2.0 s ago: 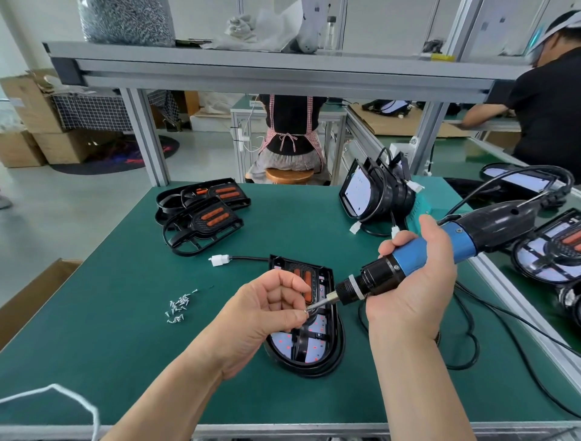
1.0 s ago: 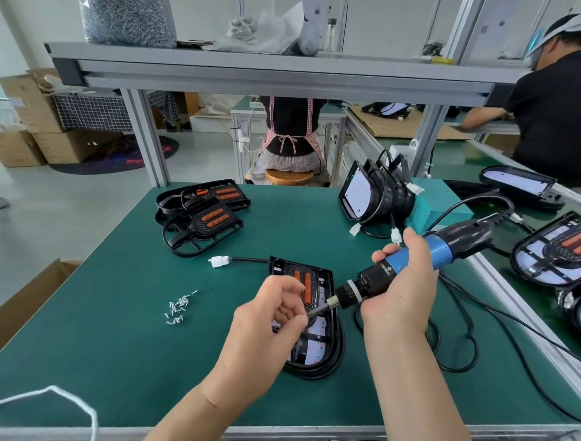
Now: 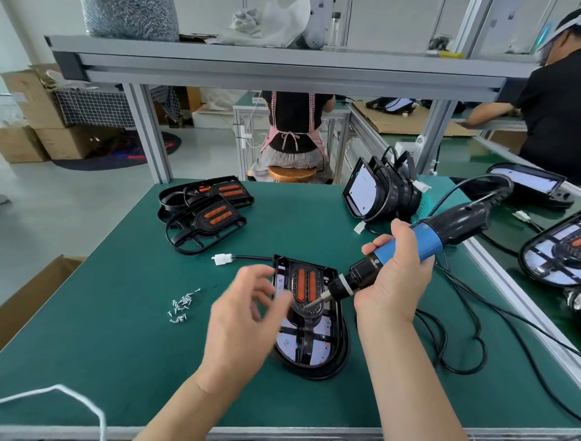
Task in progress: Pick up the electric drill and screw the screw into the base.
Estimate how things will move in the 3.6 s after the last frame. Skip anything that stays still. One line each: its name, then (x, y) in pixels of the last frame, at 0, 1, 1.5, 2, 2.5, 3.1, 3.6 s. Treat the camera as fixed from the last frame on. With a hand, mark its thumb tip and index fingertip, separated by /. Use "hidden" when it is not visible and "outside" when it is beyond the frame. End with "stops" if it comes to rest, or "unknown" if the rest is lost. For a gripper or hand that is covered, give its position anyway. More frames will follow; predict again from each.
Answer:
blue and black electric screwdriver: (404, 249) (416, 258) (415, 260) (425, 265) (414, 267) (412, 278) (407, 284)
assembled black lamp with orange strips and cord: (307, 316) (297, 312) (295, 312) (281, 280) (201, 262) (278, 273) (299, 299)
small silver screw: (307, 306) (316, 328) (318, 337) (325, 336) (317, 336) (321, 341) (324, 344)
left hand: (289, 292)/(277, 274) (294, 369)/(288, 354) (294, 381)/(284, 357) (282, 327)/(273, 303) (184, 278)/(203, 275) (281, 328)/(276, 304) (255, 341)/(285, 323)
right hand: (390, 221)/(398, 228) (399, 232)/(403, 233) (400, 235)/(405, 237) (413, 235)/(416, 238) (402, 235)/(408, 242) (402, 246)/(409, 256) (396, 254)/(400, 265)

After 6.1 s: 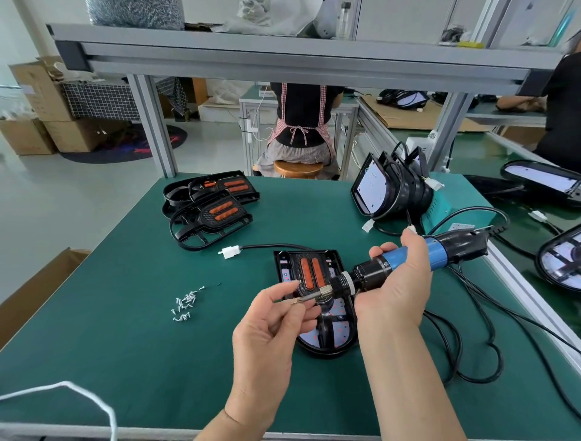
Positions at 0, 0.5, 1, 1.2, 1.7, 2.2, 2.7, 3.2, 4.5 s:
blue and black electric screwdriver: (399, 260) (392, 229) (363, 224) (357, 227) (336, 224) (325, 228) (360, 233) (412, 293) (410, 292)
assembled black lamp with orange strips and cord: (318, 303) (317, 301) (317, 303) (317, 303) (316, 302) (318, 304) (316, 308) (312, 313) (312, 313)
small silver screw: (294, 301) (307, 305) (304, 312) (301, 314) hidden hidden hidden hidden hidden
left hand: (298, 309)/(298, 288) (290, 266)/(274, 274) (315, 274)/(294, 276) (314, 274)/(294, 278) (308, 279)/(287, 282) (301, 282)/(292, 282) (316, 281)/(301, 278) (221, 267)/(219, 267) (201, 281)/(193, 280)
right hand: (401, 230)/(403, 236) (378, 205)/(386, 206) (338, 210)/(348, 205) (332, 212)/(341, 206) (306, 220)/(317, 211) (295, 230)/(300, 217) (331, 221)/(335, 207) (423, 260)/(408, 262) (419, 261)/(405, 263)

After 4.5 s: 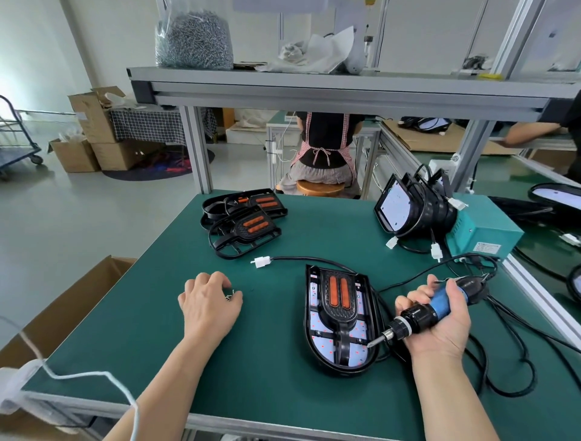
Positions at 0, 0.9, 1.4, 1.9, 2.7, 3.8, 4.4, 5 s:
blue and black electric screwdriver: (436, 307) (439, 274) (439, 265) (440, 267) (437, 274) (373, 200) (363, 199) (353, 202)
small silver screw: (229, 296) (333, 309) (333, 306) (333, 306) (333, 307) (322, 269) stops
left hand: (236, 288)/(229, 287) (329, 316)/(332, 307) (331, 311)/(334, 304) (332, 312)/(334, 305) (330, 312)/(330, 283) (337, 281)/(321, 272) stops
right hand: (444, 277)/(430, 279) (437, 241)/(436, 252) (435, 231)/(437, 241) (442, 236)/(438, 240) (433, 241)/(440, 250) (356, 188)/(363, 192) (344, 189)/(352, 191) (331, 195)/(340, 192)

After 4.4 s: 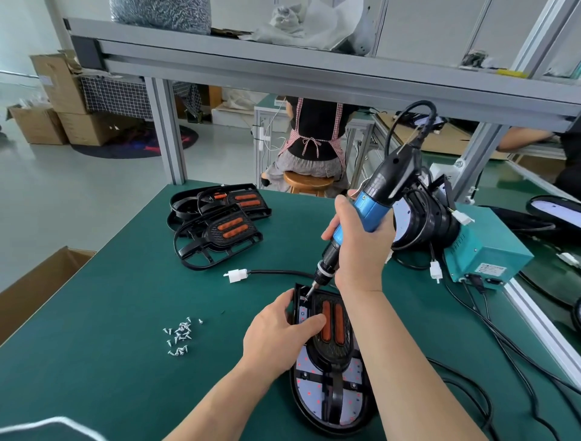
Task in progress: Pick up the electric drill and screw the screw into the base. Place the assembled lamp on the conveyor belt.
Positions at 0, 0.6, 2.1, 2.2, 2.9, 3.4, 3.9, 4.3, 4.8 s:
blue and black electric screwdriver: (365, 216) (352, 220) (371, 210) (393, 201) (432, 321) (422, 327) (423, 327) (441, 331) (441, 331)
assembled black lamp with orange strips and cord: (332, 356) (333, 356) (333, 354) (331, 354) (330, 355) (314, 327) (308, 323) (309, 332) (351, 315)
left hand: (326, 311)/(303, 287) (327, 312)/(305, 290) (328, 314)/(308, 294) (327, 315)/(308, 295) (324, 317)/(313, 309) (301, 289)/(287, 299) (294, 278)/(280, 290) (284, 267)/(264, 285) (310, 262)/(312, 271)
right hand: (341, 200)/(350, 202) (324, 206)/(336, 204) (336, 188)/(341, 176) (359, 171)/(365, 164) (410, 302)/(423, 301) (416, 305)/(425, 300) (420, 304)/(432, 294) (397, 291)/(383, 284) (351, 345)/(344, 292)

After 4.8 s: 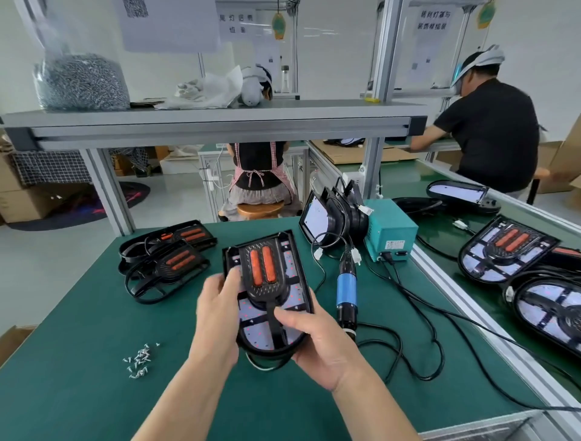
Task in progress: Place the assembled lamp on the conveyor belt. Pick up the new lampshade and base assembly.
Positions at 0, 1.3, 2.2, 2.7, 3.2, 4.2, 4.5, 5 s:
assembled black lamp with orange strips and cord: (267, 293) (512, 256) hidden hidden (414, 234) stops
black lampshade frame with orange strips: (169, 271) (169, 271) (169, 271) (169, 271) (169, 271) (169, 271) (178, 266) (213, 278)
left hand: (238, 266)/(243, 272) (247, 310)/(260, 321) (246, 310)/(260, 321) (246, 310)/(259, 324) (248, 311)/(258, 327) (136, 279)/(100, 287) (147, 289)/(154, 291) (204, 302)/(187, 286)
right hand: (270, 315)/(266, 281) (482, 275)/(514, 282) unknown

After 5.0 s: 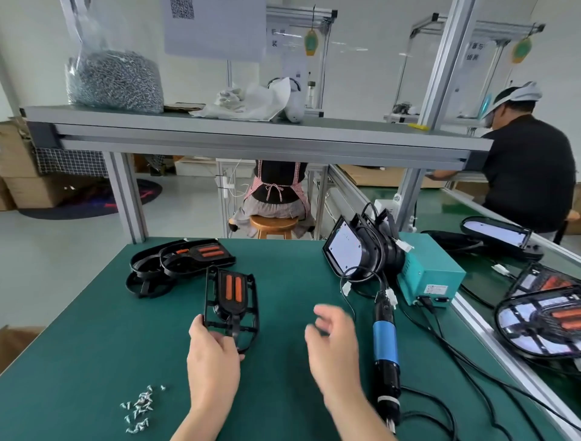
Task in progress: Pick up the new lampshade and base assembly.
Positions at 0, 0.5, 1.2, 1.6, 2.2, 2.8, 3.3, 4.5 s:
black lamp base with white LED panel: (345, 248) (347, 248) (345, 253) (345, 256) (351, 256) (352, 261) (353, 266) (331, 245)
left hand: (219, 337)/(201, 315) (227, 335)/(214, 314) (229, 332)/(213, 312) (228, 334)/(212, 312) (228, 333)/(211, 310) (228, 334)/(218, 315) (221, 336)/(212, 315) (214, 336)/(204, 316)
right hand: (311, 325)/(311, 306) (350, 244)/(378, 230) (377, 250)/(379, 254) (378, 252)/(382, 255) (388, 254)/(388, 248) (390, 260)/(397, 266) (390, 254)/(390, 242) (371, 253)/(362, 254)

